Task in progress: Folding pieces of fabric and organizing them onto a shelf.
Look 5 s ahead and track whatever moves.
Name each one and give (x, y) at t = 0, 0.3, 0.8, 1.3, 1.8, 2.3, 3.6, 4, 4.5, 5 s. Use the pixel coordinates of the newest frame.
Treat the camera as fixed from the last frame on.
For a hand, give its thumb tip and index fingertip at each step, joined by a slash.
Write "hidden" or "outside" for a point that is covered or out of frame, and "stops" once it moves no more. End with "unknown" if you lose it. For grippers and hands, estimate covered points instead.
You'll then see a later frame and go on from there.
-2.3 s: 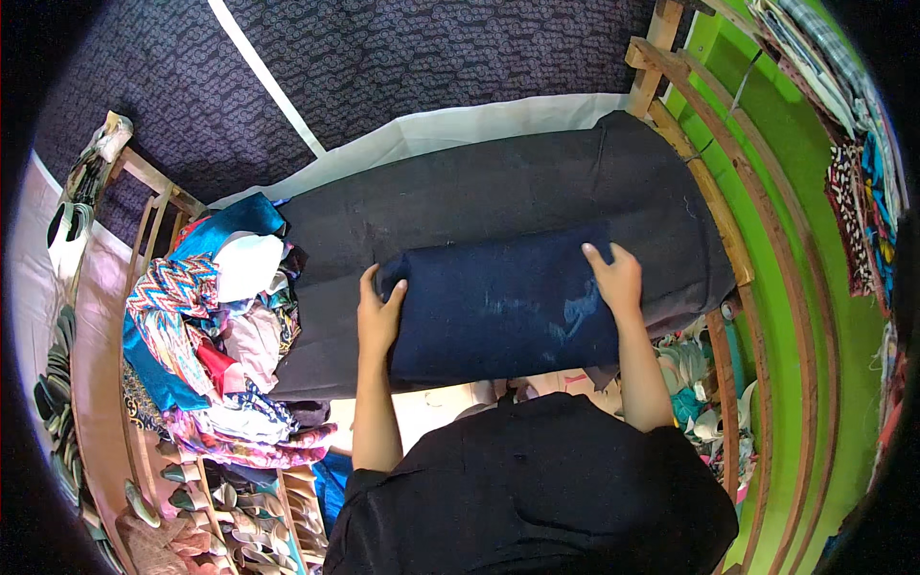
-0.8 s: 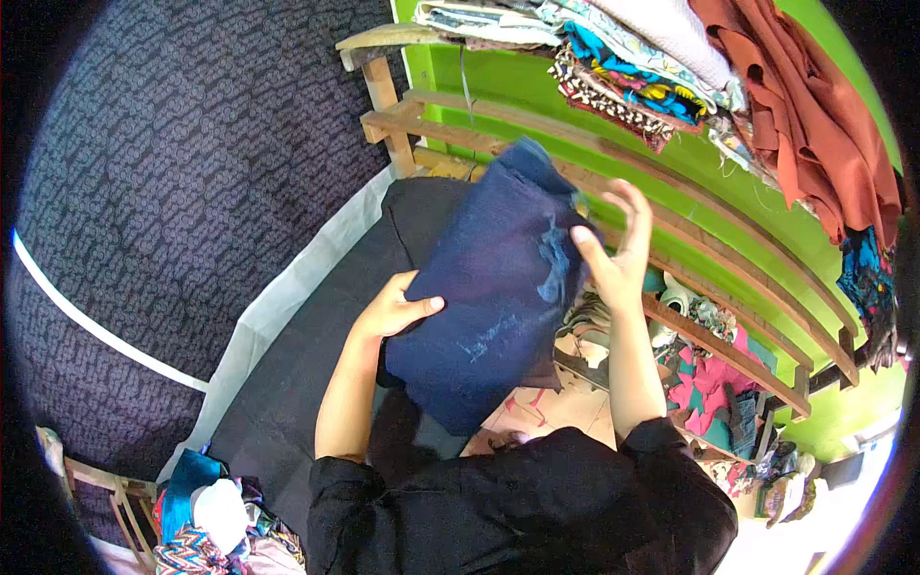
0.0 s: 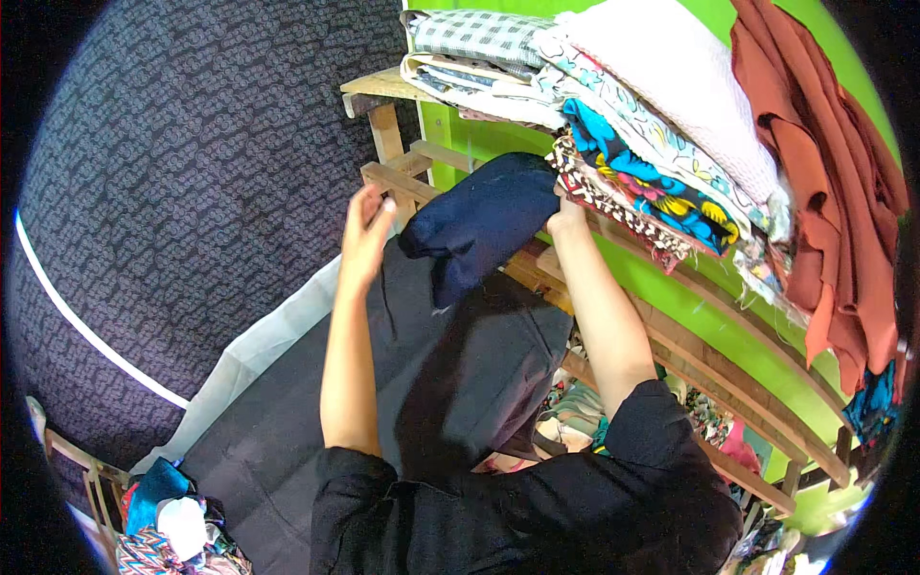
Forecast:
folded navy blue fabric: (482, 218) (469, 200) (503, 203) (474, 203) (477, 203) stops
multicolored zigzag fabric with red border: (149, 555) (149, 555) (149, 555) (149, 555) (149, 555) (149, 555) outside outside outside outside
left hand: (406, 207)/(383, 188) (486, 311)/(449, 238) (453, 255)/(459, 221) (421, 257)/(429, 232) (344, 390)/(333, 371) outside outside outside outside outside
right hand: (558, 168)/(547, 164) (543, 156)/(527, 152) (556, 161)/(571, 154) (496, 175)/(505, 157) (447, 211)/(460, 183) (331, 508)/(316, 487) outside outside outside outside

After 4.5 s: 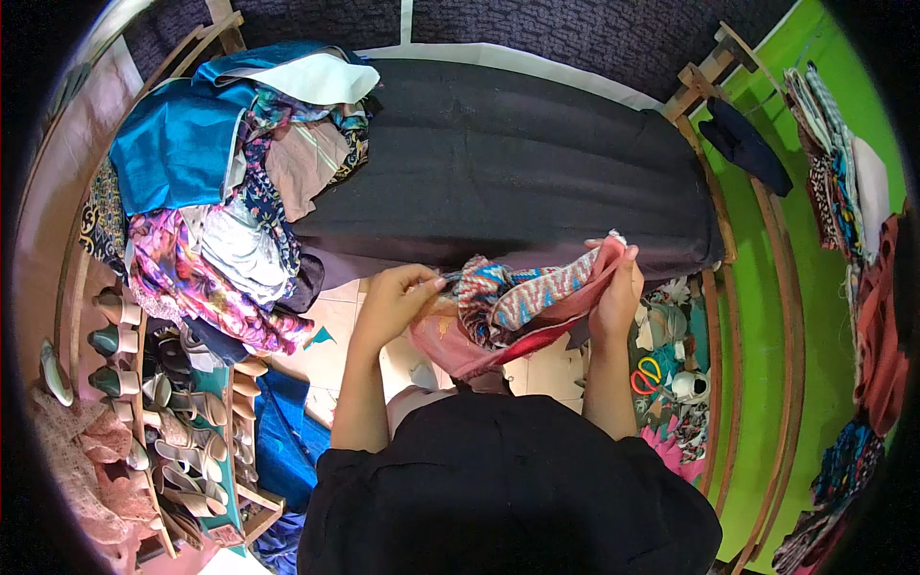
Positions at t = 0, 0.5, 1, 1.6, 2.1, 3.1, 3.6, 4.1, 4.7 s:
multicolored zigzag fabric with red border: (517, 306) (531, 295) (524, 297) (469, 302) (479, 278) (511, 291) (577, 301) (507, 330) (495, 289)
left hand: (441, 286)/(437, 287) (492, 298)/(492, 274) (492, 259)/(490, 264) (462, 253)/(462, 252) (301, 199)/(303, 201) (432, 269)/(436, 254) (362, 280)/(359, 282) (481, 303)/(480, 273) (331, 237)/(334, 211)
right hand: (636, 247)/(593, 241) (608, 233)/(555, 241) (525, 298)/(535, 249) (481, 298)/(475, 284) (602, 292)/(599, 273) (544, 248)/(541, 233) (693, 234)/(688, 225) (527, 281)/(517, 271) (662, 238)/(662, 225)

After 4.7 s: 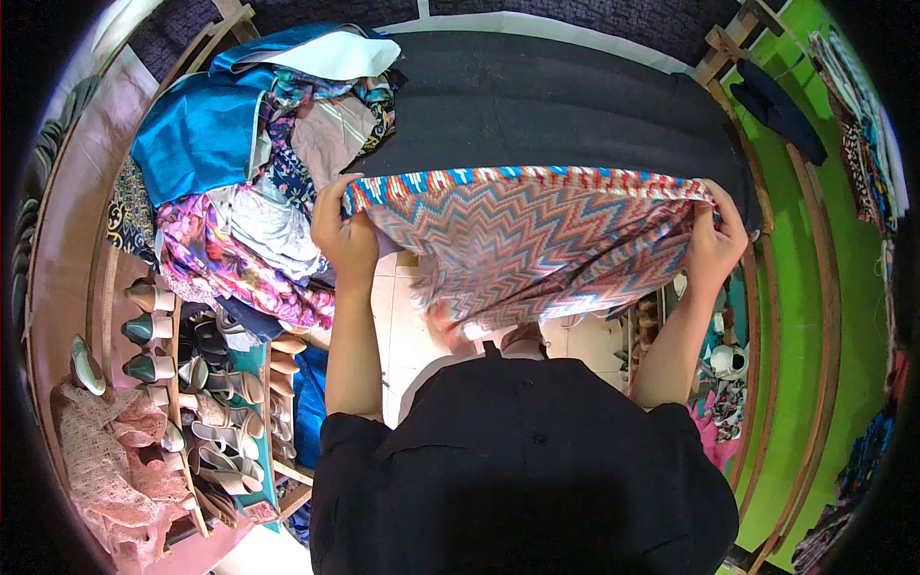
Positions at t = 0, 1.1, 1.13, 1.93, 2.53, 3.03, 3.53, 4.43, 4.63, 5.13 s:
multicolored zigzag fabric with red border: (525, 241) (526, 269) (525, 271) (516, 279) (517, 307) (588, 342) (614, 382) (603, 389) (600, 391) (607, 405)
left hand: (358, 206)/(358, 180) (371, 255)/(382, 234) (367, 249)/(378, 236) (509, 269)/(505, 244) (524, 259)/(517, 268) (562, 296)/(561, 300) (588, 338)/(589, 336) (603, 357)/(590, 312) (604, 358)/(589, 314) (602, 401)/(636, 372)
right hand: (699, 195)/(698, 182) (700, 222)/(700, 209) (699, 223)/(699, 210) (527, 241)/(515, 241) (527, 308)/(544, 266) (640, 310)/(628, 313) (647, 364)/(631, 367) (617, 368)/(620, 345) (613, 370)/(620, 339) (604, 389)/(584, 361)

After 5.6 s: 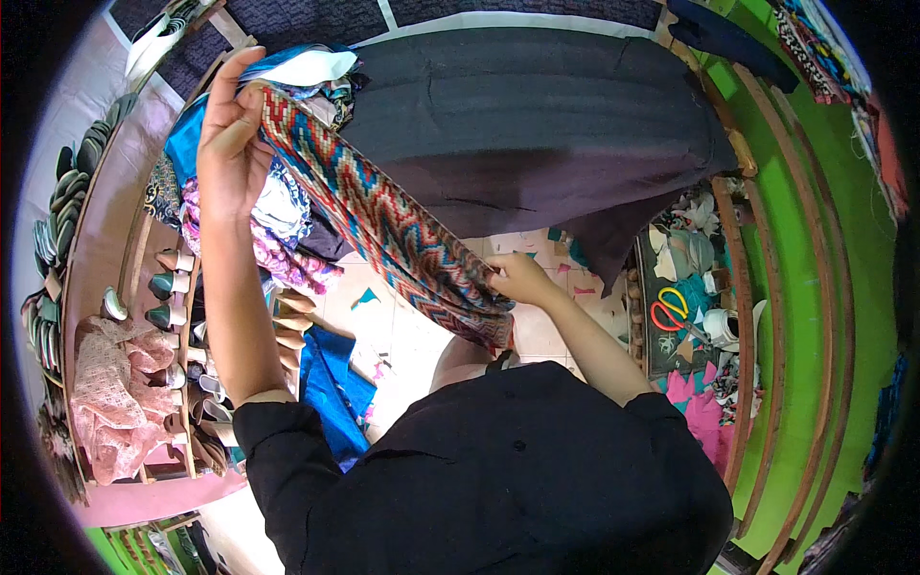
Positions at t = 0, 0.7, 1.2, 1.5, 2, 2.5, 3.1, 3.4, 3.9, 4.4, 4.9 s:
multicolored zigzag fabric with red border: (388, 223) (446, 233) (459, 233) (467, 232) (511, 211) (533, 201) (520, 136) (511, 88) (514, 74) (519, 137) (522, 145)
left hand: (262, 97)/(265, 52) (249, 132)/(252, 114) (271, 122)/(280, 114) (285, 125)/(296, 114) (306, 131)/(312, 124) (330, 104)/(345, 100) (336, 6)/(346, 2) outside outside (426, 49)/(426, 40) (408, 124)/(407, 112)
right hand: (495, 276)/(487, 269) (622, 250)/(621, 236) (652, 270)/(635, 260) (665, 266)/(663, 258) (694, 167)/(701, 143) (712, 118)/(704, 107) (710, 70)/(708, 58) (696, 40)/(697, 35) (657, 17)/(664, 11) (617, 73)/(628, 61) (629, 144)/(638, 128)

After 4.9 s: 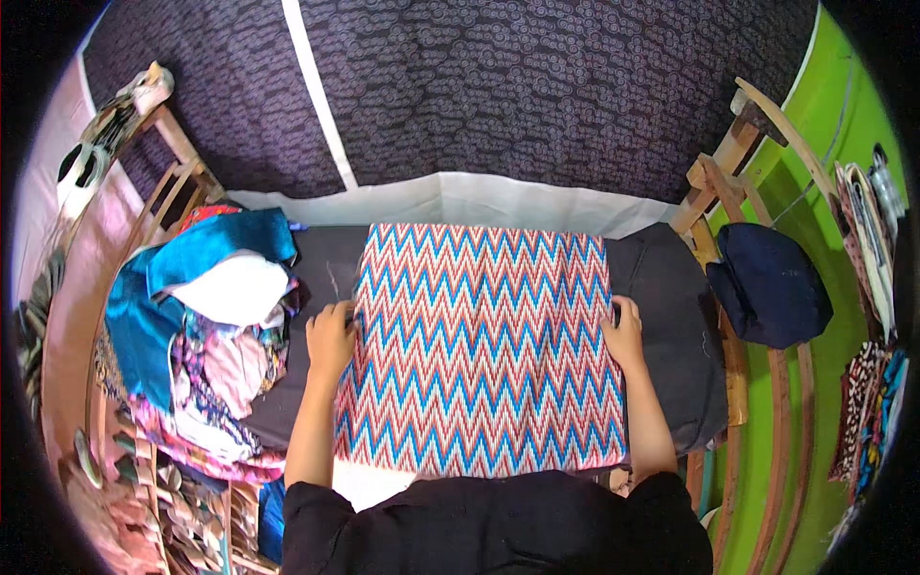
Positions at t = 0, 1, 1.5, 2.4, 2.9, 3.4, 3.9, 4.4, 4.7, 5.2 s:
multicolored zigzag fabric with red border: (483, 349) (482, 387) (482, 393) (432, 573) outside outside (429, 570) outside (423, 569) outside
left hand: (353, 325)/(350, 309) (342, 391)/(338, 391) (318, 397)/(323, 397) (230, 534)/(244, 532) outside (205, 488)/(214, 479) (220, 460)/(237, 465) (224, 481)/(217, 452) (230, 466)/(222, 432) (231, 474)/(186, 421)
right hand: (604, 320)/(614, 298) (610, 397)/(614, 392) (631, 405)/(620, 407) outside/(657, 574) outside (656, 568)/(654, 552) (656, 533)/(651, 521) (614, 573)/(629, 550) (627, 552)/(659, 524) (652, 558)/(697, 529)

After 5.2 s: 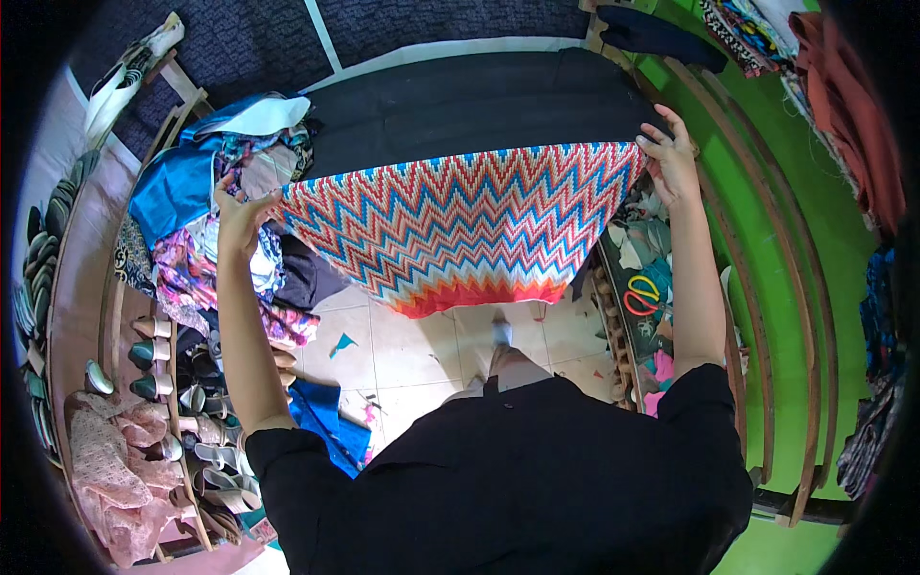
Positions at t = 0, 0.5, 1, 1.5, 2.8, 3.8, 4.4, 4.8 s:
multicolored zigzag fabric with red border: (467, 227) (451, 128) (460, 128) (467, 183) (457, 193) (460, 223) (458, 194) (460, 171)
left hand: (273, 191)/(232, 174) (248, 73)/(222, 73) (321, 37)/(295, 36) (354, 109)/(335, 107) (369, 273)/(369, 280) (337, 294)/(346, 299) (312, 220)/(316, 225) (347, 144)/(354, 149)
right hand: (640, 139)/(655, 109) (643, 27)/(657, 10) (608, 36)/(605, 25) (560, 88)/(560, 79) (564, 257)/(566, 249) (611, 291)/(608, 281) (630, 219)/(627, 217) (589, 143)/(583, 143)

